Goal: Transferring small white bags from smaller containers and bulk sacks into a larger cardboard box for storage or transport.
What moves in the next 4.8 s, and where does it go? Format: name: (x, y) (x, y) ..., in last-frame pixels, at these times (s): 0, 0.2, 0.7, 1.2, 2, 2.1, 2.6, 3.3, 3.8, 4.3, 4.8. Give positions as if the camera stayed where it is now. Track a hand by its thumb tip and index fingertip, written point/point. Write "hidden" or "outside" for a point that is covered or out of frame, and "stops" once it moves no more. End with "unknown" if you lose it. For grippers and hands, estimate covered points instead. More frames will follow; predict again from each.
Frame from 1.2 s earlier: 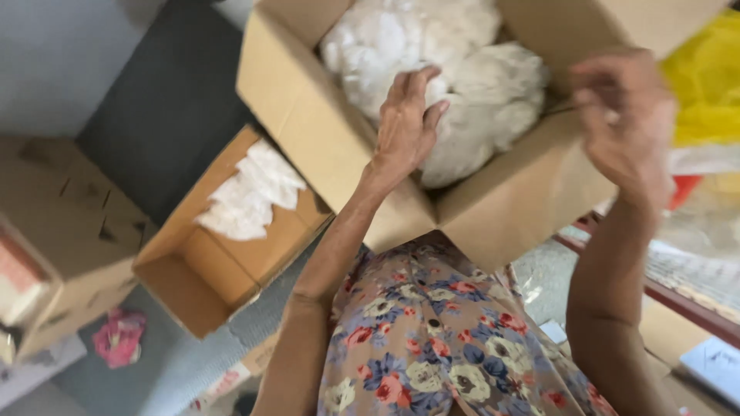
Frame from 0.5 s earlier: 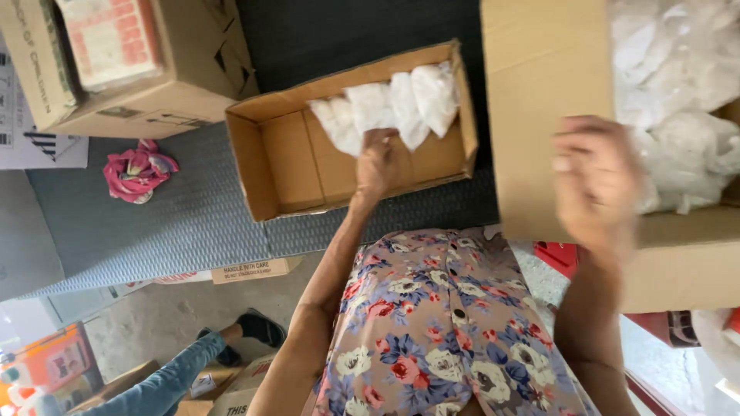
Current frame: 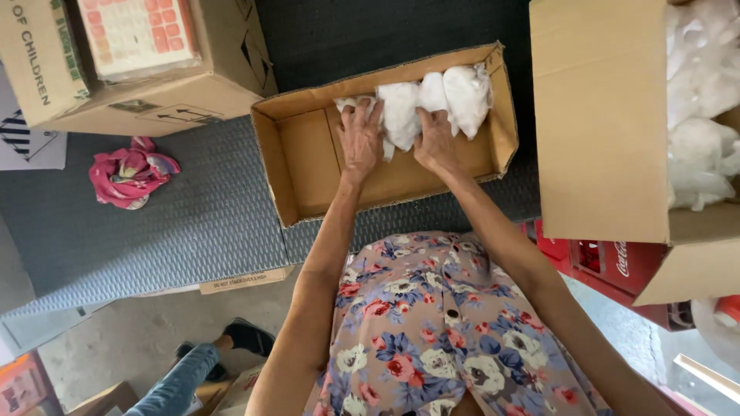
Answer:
small off-white plastic bag: (351, 112) (352, 110) (364, 122) (364, 122) (365, 133) (365, 139) (356, 169) (362, 169) (381, 183) (659, 150) hidden
small white plastic bag: (399, 112) (399, 112) (412, 124) (398, 162) (428, 184) (430, 184) (432, 181) (424, 182) (442, 193) outside (725, 154)
left hand: (382, 134)/(379, 102) (376, 127)/(379, 104) (416, 158)/(419, 122) (400, 163)/(401, 160) (413, 130)/(409, 104) (407, 132)/(404, 115) (377, 162)/(366, 156) (391, 173)/(381, 169) (369, 181)/(349, 161) (632, 172)/(624, 119) (653, 119)/(634, 86)
right hand: (415, 137)/(418, 108) (417, 127)/(418, 113) (428, 162)/(427, 158) (420, 191)/(430, 158) (450, 188)/(444, 177) (451, 188)/(447, 177) (455, 187)/(449, 171) (382, 195)/(384, 169) (411, 193)/(409, 177) outside (706, 165)/outside

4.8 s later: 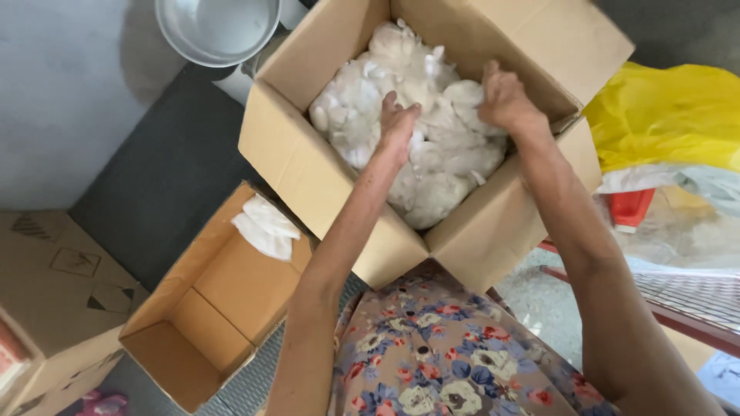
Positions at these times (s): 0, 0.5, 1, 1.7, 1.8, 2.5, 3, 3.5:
small white plastic bag: (466, 102) (418, 115) hidden hidden hidden hidden hidden hidden
small white plastic bag: (261, 237) (261, 237) (261, 237) (249, 228) (252, 226) (256, 290) (260, 285) (266, 295)
small plump white plastic bag: (272, 217) (272, 217) (271, 212) (269, 207) (274, 205) (293, 266) (287, 249) (315, 235)
left hand: (419, 105)/(394, 92) (388, 113)/(372, 93) (218, 190)/(200, 177) (286, 236)/(263, 219) (289, 239)/(270, 221) (272, 303)/(263, 292) (279, 294)/(262, 279) (300, 276)/(290, 269)
right hand: (484, 105)/(487, 74) (413, 84)/(414, 69) (319, 101)/(308, 62) (284, 237)/(272, 216) (294, 239)/(275, 216) (308, 267)/(305, 235) (281, 256)/(282, 247) (318, 248)/(322, 240)

